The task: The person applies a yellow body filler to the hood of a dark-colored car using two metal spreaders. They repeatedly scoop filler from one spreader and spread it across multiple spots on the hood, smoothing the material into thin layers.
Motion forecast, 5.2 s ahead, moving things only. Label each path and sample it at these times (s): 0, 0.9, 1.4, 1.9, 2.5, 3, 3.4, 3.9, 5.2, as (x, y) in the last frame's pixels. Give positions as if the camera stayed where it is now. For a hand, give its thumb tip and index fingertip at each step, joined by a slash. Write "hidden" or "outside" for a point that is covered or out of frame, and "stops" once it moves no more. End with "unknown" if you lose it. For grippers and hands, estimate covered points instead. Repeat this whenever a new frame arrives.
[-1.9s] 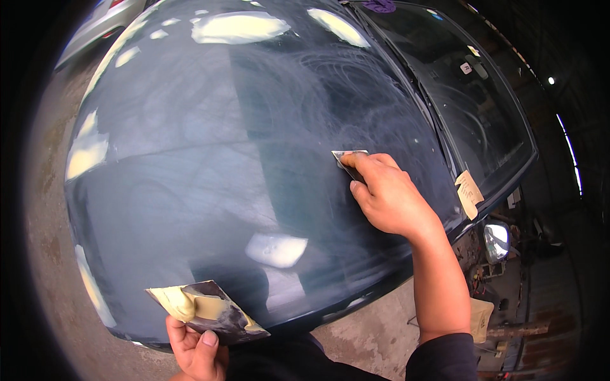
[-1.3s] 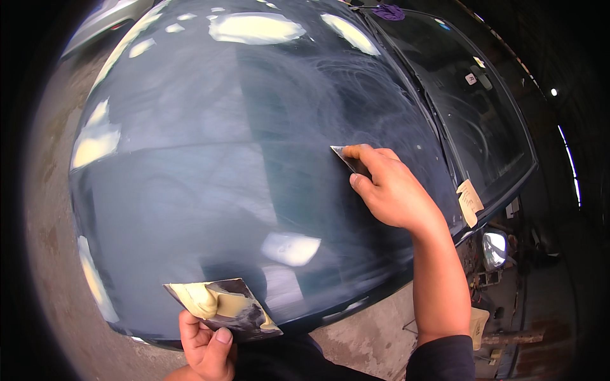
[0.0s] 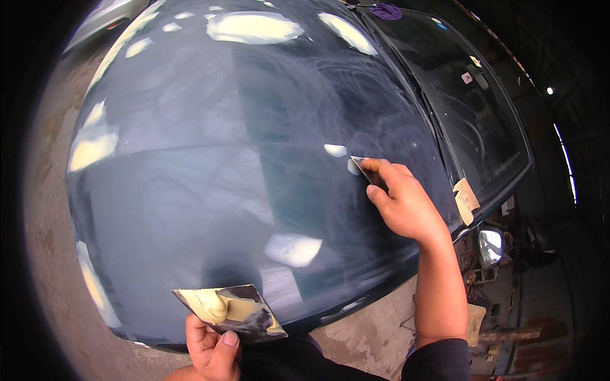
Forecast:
large metal spreader with yellow filler: (230, 312) (228, 311) (240, 284) (234, 276) (178, 287) (192, 283) (192, 288) hidden (228, 289)
small metal spreader: (369, 173) (364, 188) (338, 291) (380, 267) (392, 215) (383, 176) (369, 176) (365, 168) (355, 289)
left hand: (225, 337)/(204, 299) (222, 335)/(202, 295) (233, 316)/(216, 271) (242, 321)/(201, 263) (193, 327)/(148, 279) (196, 318)/(167, 271) (195, 320)/(167, 276) unknown
right hand: (372, 189)/(365, 166) (366, 208)/(359, 185) (341, 339)/(336, 315) (364, 299)/(374, 273) (387, 242)/(387, 209) (387, 188)/(379, 168) (367, 194)/(362, 170) (372, 181)/(364, 162) (346, 322)/(344, 304)

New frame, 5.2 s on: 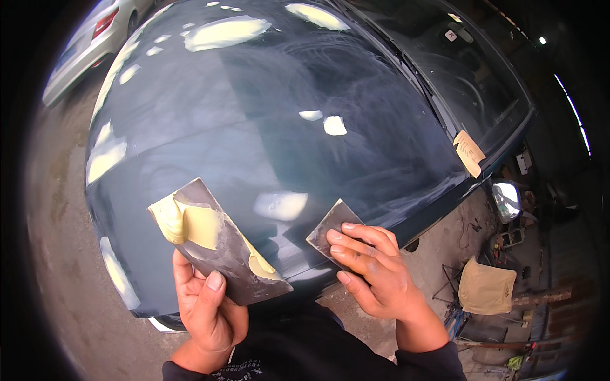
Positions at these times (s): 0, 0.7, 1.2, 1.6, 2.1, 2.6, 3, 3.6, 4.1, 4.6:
large metal spreader with yellow filler: (217, 242) (278, 268) (285, 321) (244, 349) (246, 351) (139, 342) (121, 320) (125, 314) stops
small metal spreader: (341, 236) (397, 252) (364, 291) (409, 279) (425, 266) (349, 298) (261, 299) (251, 301) stops
left hand: (216, 276)/(193, 226) (290, 301)/(246, 261) (304, 350)/(257, 332) (259, 371)/(215, 349) (251, 373)/(214, 344) (141, 355)/(120, 328) (119, 330)/(111, 301) (119, 322)/(114, 294) (118, 321)/(114, 292) (121, 323)/(116, 288)
right hand: (341, 274)/(329, 250) (389, 281)/(392, 261) (370, 315)/(360, 314) (406, 301)/(409, 286) (429, 292)/(429, 266) (351, 328)/(348, 301) (269, 334)/(248, 307) (260, 333)/(239, 305) (258, 335)/(237, 306) (254, 332)/(236, 304)

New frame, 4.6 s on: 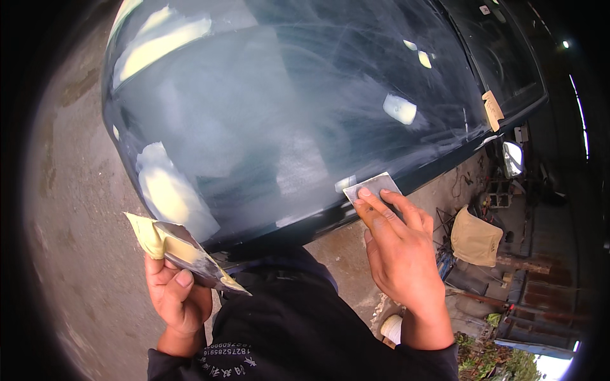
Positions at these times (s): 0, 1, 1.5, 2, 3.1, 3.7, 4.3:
large metal spreader with yellow filler: (186, 252) (233, 214) (227, 219) (282, 219) (397, 321) (251, 349) (120, 344)
small metal spreader: (375, 196) (375, 207) (357, 211) (403, 258) (388, 294) (329, 362) (130, 366)
left hand: (178, 271)/(159, 222) (227, 263)/(206, 190) (218, 260)/(201, 196) (264, 247)/(263, 195) (388, 342)/(393, 322) (239, 358)/(259, 345) (110, 346)/(110, 318)
right hand: (373, 234)/(360, 204) (361, 247)/(356, 218) (348, 246)/(343, 213) (416, 280)/(424, 238) (397, 294)/(418, 258) (354, 355)/(399, 328) (178, 375)/(120, 380)

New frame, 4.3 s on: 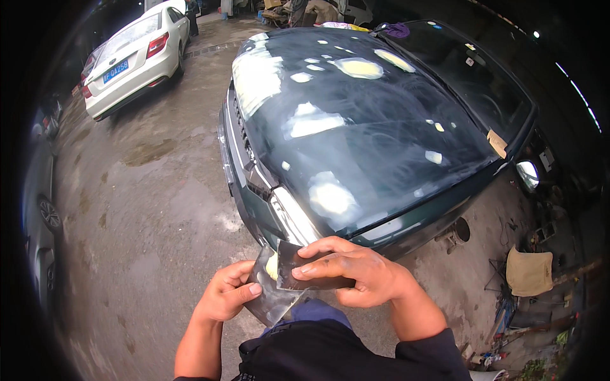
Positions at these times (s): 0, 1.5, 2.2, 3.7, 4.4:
large metal spreader with yellow filler: (270, 289) (261, 154) (225, 142) (240, 150) (238, 151)
small metal spreader: (310, 268) (293, 150) (302, 188) (331, 174) (329, 176)
left hand: (258, 288)/(269, 266) (248, 159)/(260, 145) (213, 148)/(219, 131) (229, 149)/(238, 140) (227, 149)/(235, 140)
right hand: (341, 286)/(301, 270) (282, 176)/(277, 153) (287, 210)/(292, 188) (320, 189)/(324, 172) (315, 192)/(321, 175)

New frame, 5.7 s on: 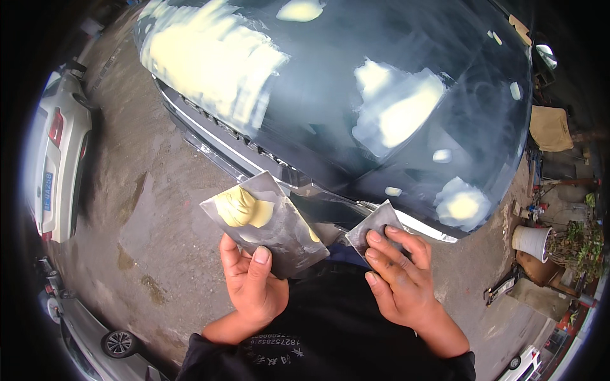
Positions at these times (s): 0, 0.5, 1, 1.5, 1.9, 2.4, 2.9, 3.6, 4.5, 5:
large metal spreader with yellow filler: (264, 225) (275, 265) (199, 210) (193, 155) (201, 149) (206, 146) (207, 148) (191, 143) stops
small metal spreader: (378, 233) (365, 262) (358, 220) (358, 187) (356, 186) (360, 185) (327, 198) (263, 173) (300, 194) (316, 184)
left hand: (262, 258)/(236, 216) (284, 297)/(246, 261) (196, 243)/(170, 202) (176, 169)/(181, 134) (183, 160)/(194, 128) (189, 157)/(200, 126) (188, 157)/(200, 127) (174, 152)/(183, 123) (170, 150)/(181, 124) (171, 149)/(183, 121)
right hand: (368, 274)/(365, 254) (362, 293)/(356, 287) (346, 254)/(345, 226) (334, 205)/(347, 177) (331, 206)/(345, 176) (333, 204)/(349, 177) (303, 218)/(315, 194) (257, 198)/(270, 164) (281, 206)/(311, 185) (293, 198)/(302, 175)

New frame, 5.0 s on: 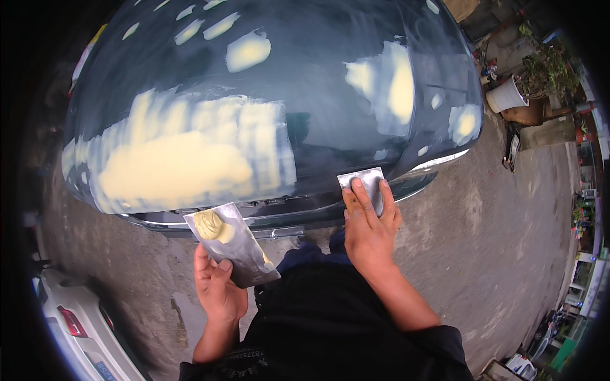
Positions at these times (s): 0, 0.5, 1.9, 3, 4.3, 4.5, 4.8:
large metal spreader with yellow filler: (232, 245) (229, 241) (168, 251) (173, 162) (134, 262) (121, 219) (104, 210)
small metal spreader: (362, 190) (356, 193) (318, 205) (281, 118) (376, 29) (391, 26) (308, 10)
left hand: (225, 264)/(210, 231) (221, 261)/(207, 227) (169, 272)/(147, 245) (184, 190)/(150, 169) (145, 284)/(121, 268) (127, 243)/(107, 224) (101, 227)/(91, 205)
right hand: (352, 214)/(349, 191) (345, 215)/(341, 195) (327, 247)/(317, 228) (302, 159)/(278, 151) (383, 56)/(365, 26) (398, 54)/(380, 24) (324, 28)/(301, 7)

